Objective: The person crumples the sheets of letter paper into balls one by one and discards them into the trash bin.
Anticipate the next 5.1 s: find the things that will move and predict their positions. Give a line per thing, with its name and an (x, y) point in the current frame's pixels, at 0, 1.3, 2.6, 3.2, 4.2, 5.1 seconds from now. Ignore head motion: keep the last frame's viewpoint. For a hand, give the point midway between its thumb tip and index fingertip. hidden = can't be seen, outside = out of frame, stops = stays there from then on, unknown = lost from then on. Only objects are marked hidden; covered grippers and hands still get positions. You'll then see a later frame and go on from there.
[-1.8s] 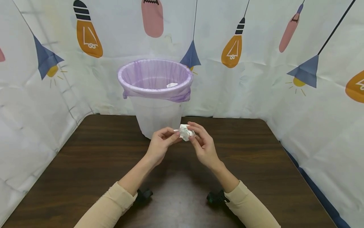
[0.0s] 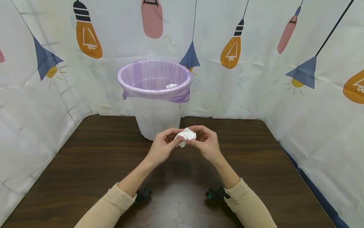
crumpled white paper ball: (186, 136) (185, 132) (182, 128) (183, 128) (190, 120) (202, 92)
left hand: (179, 136) (171, 130) (171, 126) (173, 127) (149, 111) (109, 75)
right hand: (182, 136) (185, 135) (179, 132) (179, 132) (190, 122) (202, 90)

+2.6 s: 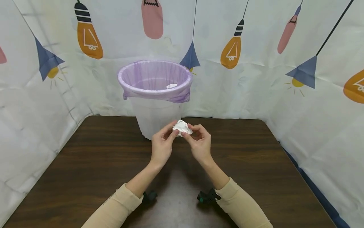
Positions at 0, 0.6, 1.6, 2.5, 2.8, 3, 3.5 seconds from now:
crumpled white paper ball: (182, 128) (183, 128) (191, 119) (203, 92) (200, 80) (194, 74) (178, 70)
left hand: (172, 126) (174, 127) (150, 111) (110, 75) (111, 75) (111, 76) (115, 77)
right hand: (179, 132) (179, 132) (190, 122) (203, 90) (198, 79) (192, 73) (175, 68)

